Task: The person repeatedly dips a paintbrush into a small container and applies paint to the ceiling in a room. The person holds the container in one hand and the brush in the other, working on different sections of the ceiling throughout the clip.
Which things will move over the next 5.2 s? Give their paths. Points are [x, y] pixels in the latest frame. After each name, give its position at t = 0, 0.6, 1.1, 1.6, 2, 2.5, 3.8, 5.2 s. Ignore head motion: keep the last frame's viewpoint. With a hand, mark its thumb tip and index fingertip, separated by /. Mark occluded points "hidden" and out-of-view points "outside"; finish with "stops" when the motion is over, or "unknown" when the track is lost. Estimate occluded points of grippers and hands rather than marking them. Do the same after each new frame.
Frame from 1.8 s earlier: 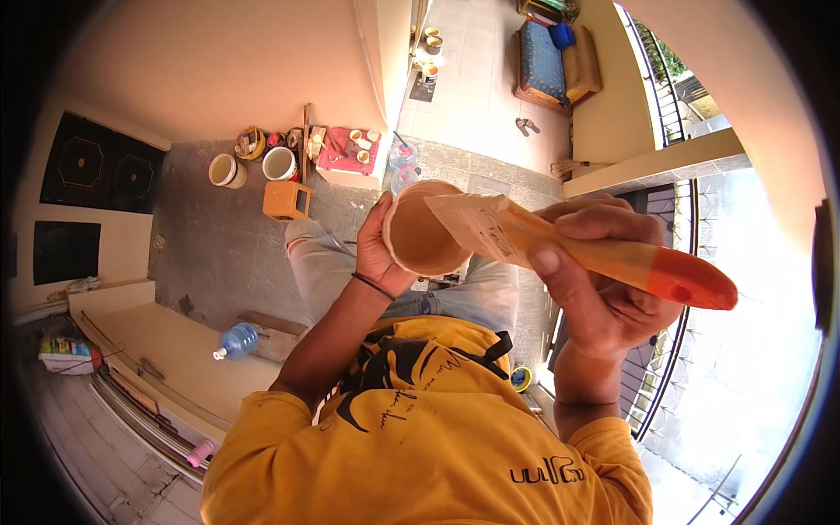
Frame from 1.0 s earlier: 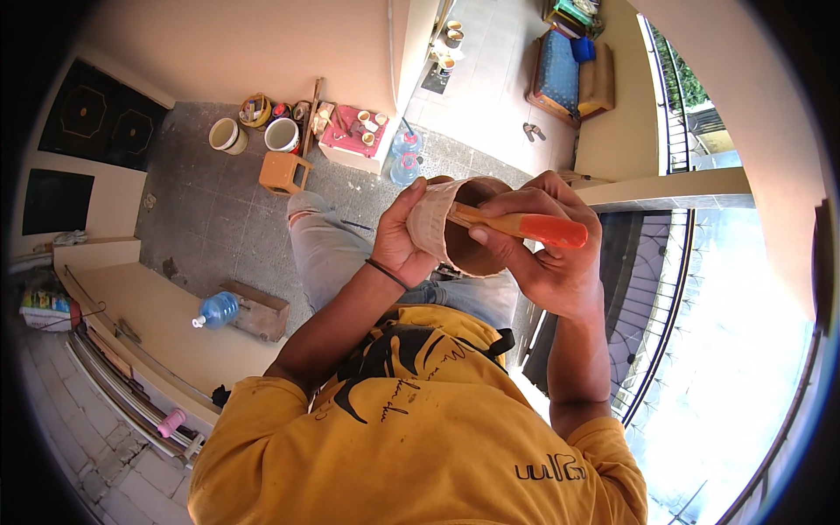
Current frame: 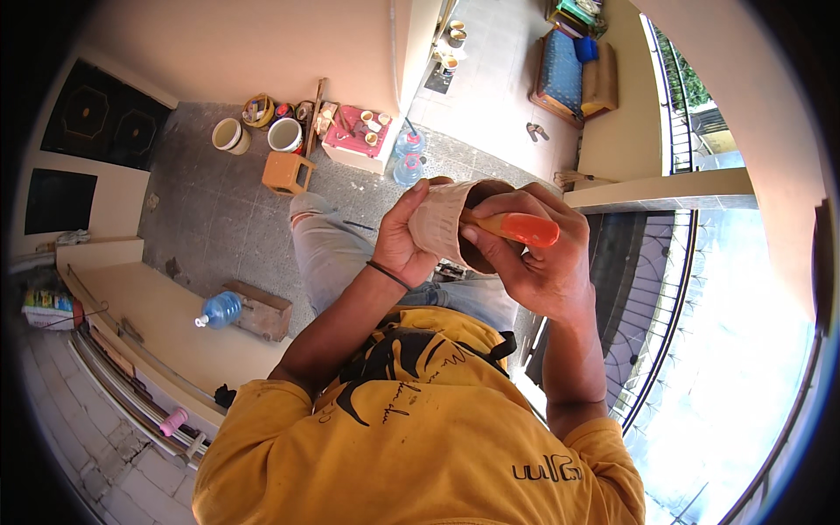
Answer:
small paint container: [453, 223] [458, 217] [456, 220] [455, 213] [450, 206] [445, 217] [333, 226] [344, 206]
paintbrush with orange-tipped wooden handle: [499, 224] [566, 210] [529, 217] [554, 204] [551, 216] [552, 217] hidden hidden
left hand: [416, 181]/[447, 181] [414, 179]/[444, 179] [410, 181]/[440, 179] [410, 176]/[441, 175] [405, 173]/[442, 169] [401, 188]/[434, 183] [299, 222]/[339, 206] [304, 201]/[348, 183]
right hand: [476, 231]/[484, 214] [563, 209]/[577, 197] [497, 222]/[510, 209] [549, 205]/[566, 193] [527, 219]/[545, 209] [537, 217]/[554, 209] unknown

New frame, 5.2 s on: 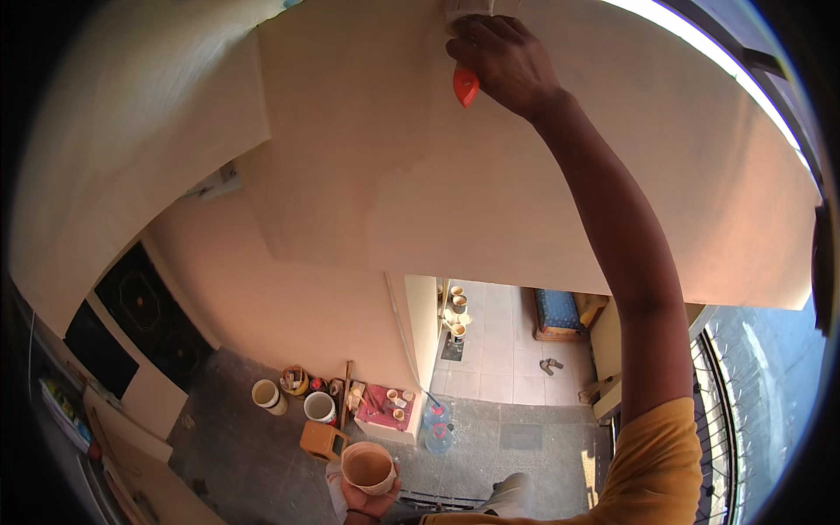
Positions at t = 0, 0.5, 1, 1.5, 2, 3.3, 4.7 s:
paintbrush with orange-tipped wooden handle: [469, 46] [493, 65] [543, 33] [506, 129] [504, 83] [481, 19] [485, 60]
right hand: [468, 57]/[459, 51] [490, 66]/[485, 60] [542, 37]/[532, 28] [493, 143]/[499, 124] [517, 90]/[501, 82] [473, 28]/[471, 18] [487, 72]/[479, 65]

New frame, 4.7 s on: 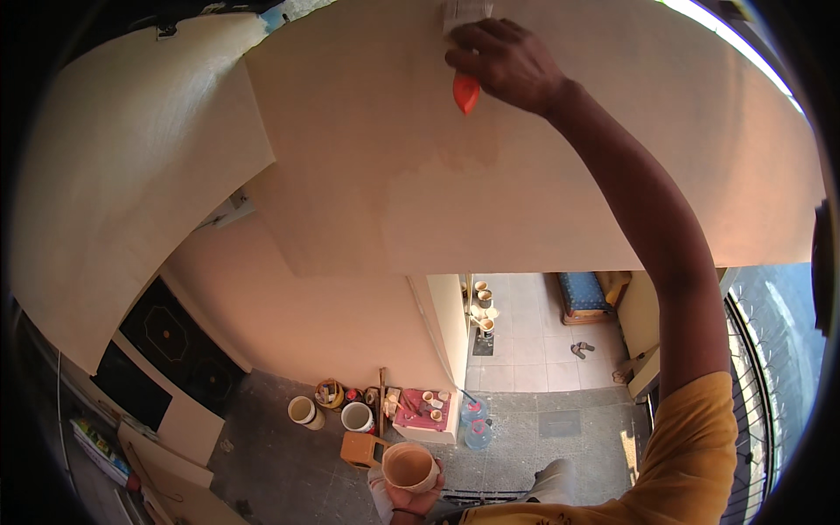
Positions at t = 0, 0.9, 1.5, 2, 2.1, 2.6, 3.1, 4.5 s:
small paint container: [409, 467] [404, 467] [413, 475] [405, 479] [405, 482] stops
paintbrush with orange-tipped wooden handle: [467, 55] [511, 35] [481, 214] [491, 121] [507, 106] [468, 212] [447, 202] [471, 232]
left hand: [386, 465]/[413, 451] [381, 465]/[406, 451] [388, 471]/[413, 458] [379, 476]/[405, 461] [378, 479]/[404, 465] [379, 476]/[403, 460] [377, 478]/[402, 462] [373, 482]/[399, 466]
right hand: [471, 67]/[462, 61] [505, 28]/[495, 20] [478, 224]/[477, 221] [487, 131]/[485, 117] [487, 120]/[485, 105] [454, 223]/[460, 208] [442, 211]/[439, 192] [463, 241]/[466, 228]

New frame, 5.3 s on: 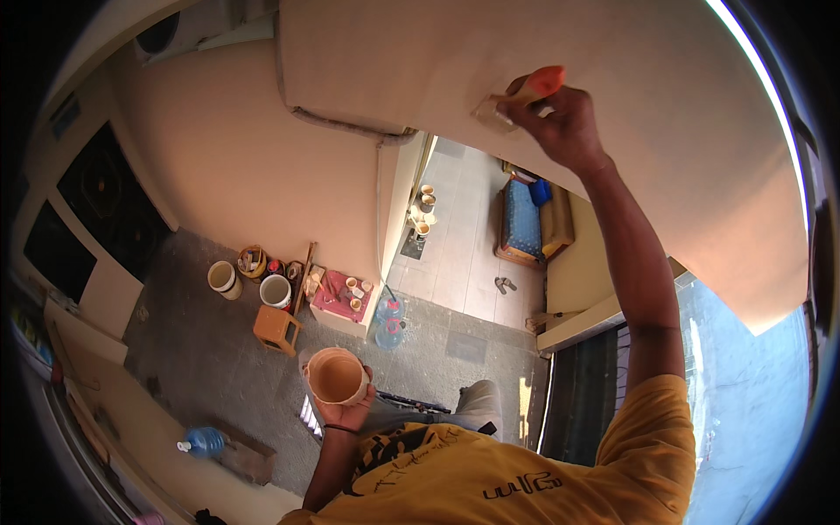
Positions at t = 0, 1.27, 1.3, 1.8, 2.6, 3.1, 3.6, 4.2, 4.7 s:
small paint container: [337, 377] [339, 368] [336, 368] [345, 368] [356, 369] [373, 365] [436, 354] [431, 365] [430, 366]
paintbrush with orange-tipped wooden handle: [518, 97] [552, 73] [567, 46] [526, 125] [495, 256] [517, 351] [564, 352] [474, 356] [456, 360]
left hand: [307, 371]/[341, 356] [309, 363]/[344, 348] [307, 363]/[341, 348] [317, 361]/[350, 347] [333, 355]/[368, 349] [359, 350]/[391, 350] [400, 330]/[432, 325] [397, 338]/[418, 334] [393, 338]/[416, 333]
right hand: [505, 107]/[512, 93] [548, 76]/[554, 63] [560, 50]/[566, 39] [526, 138]/[525, 134] [490, 260]/[497, 252] [527, 348]/[524, 347] [563, 355]/[581, 338] [459, 365]/[463, 352] [447, 366]/[448, 354]

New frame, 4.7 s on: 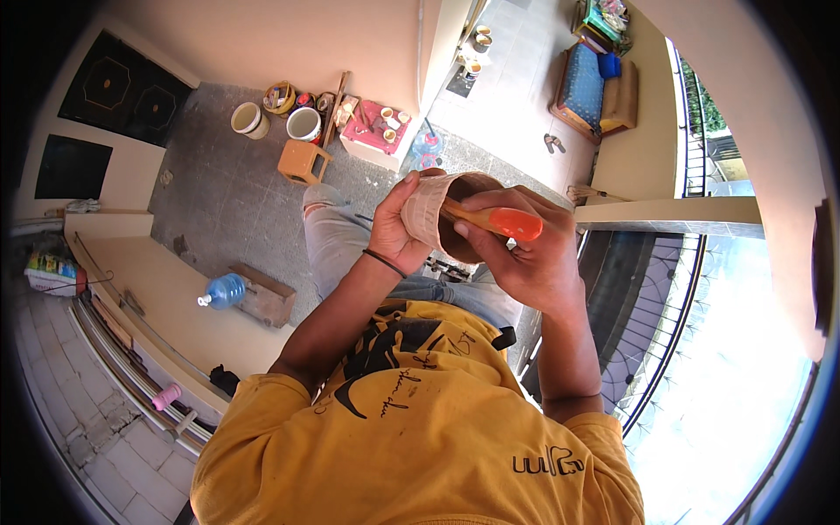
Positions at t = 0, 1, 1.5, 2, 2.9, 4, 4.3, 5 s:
small paint container: [450, 217] [444, 210] [455, 191] [454, 195] [401, 216] [398, 212] stops
paintbrush with orange-tipped wooden handle: [483, 219] [522, 211] [559, 202] [541, 177] hidden hidden hidden hidden
left hand: [407, 173]/[439, 171] [406, 178]/[433, 175] [412, 158]/[449, 156] [412, 162]/[445, 160] [362, 197]/[387, 189] [356, 197]/[385, 186] stops
right hand: [469, 225]/[473, 208] [497, 214]/[509, 204] [595, 190]/[579, 196] [583, 184]/[555, 164] unknown

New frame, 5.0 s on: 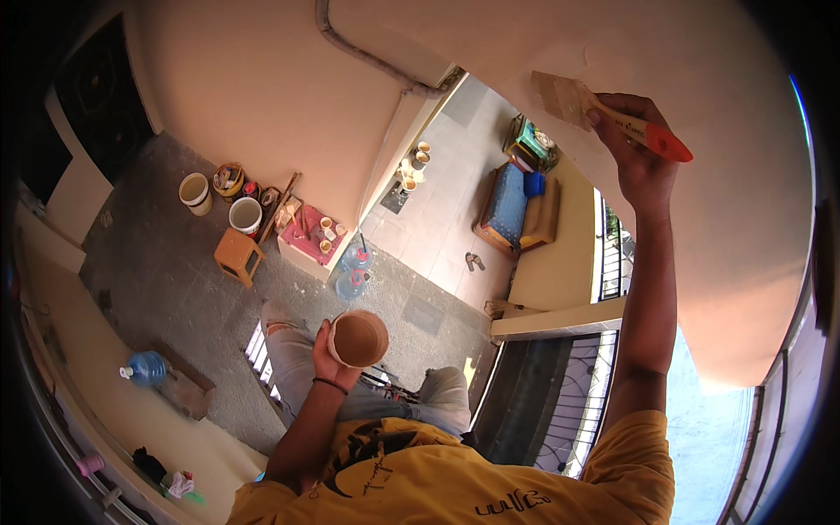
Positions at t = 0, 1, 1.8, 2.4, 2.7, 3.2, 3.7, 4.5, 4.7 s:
small paint container: [357, 339] [359, 337] [358, 337] [356, 338] [340, 338] [332, 342] [311, 359] [319, 361] [308, 363]
paintbrush with orange-tipped wooden handle: [608, 115] [597, 142] [557, 85] [583, 112] [529, 119] [611, 239] [536, 160] [556, 185] [624, 250]
left hand: [320, 322]/[347, 313] [322, 321]/[348, 313] [322, 321]/[346, 313] [316, 322]/[342, 311] [308, 324]/[335, 312] [303, 332]/[337, 321] [288, 350]/[322, 335] [309, 350]/[333, 332] [295, 350]/[322, 336]
right hand: [595, 114]/[605, 102] [581, 133]/[594, 135] [538, 85]/[548, 83] [568, 97]/[582, 98] [519, 117]/[536, 114] [604, 227]/[614, 242] [521, 146]/[539, 161] [554, 175]/[567, 190] [623, 242]/[627, 256]

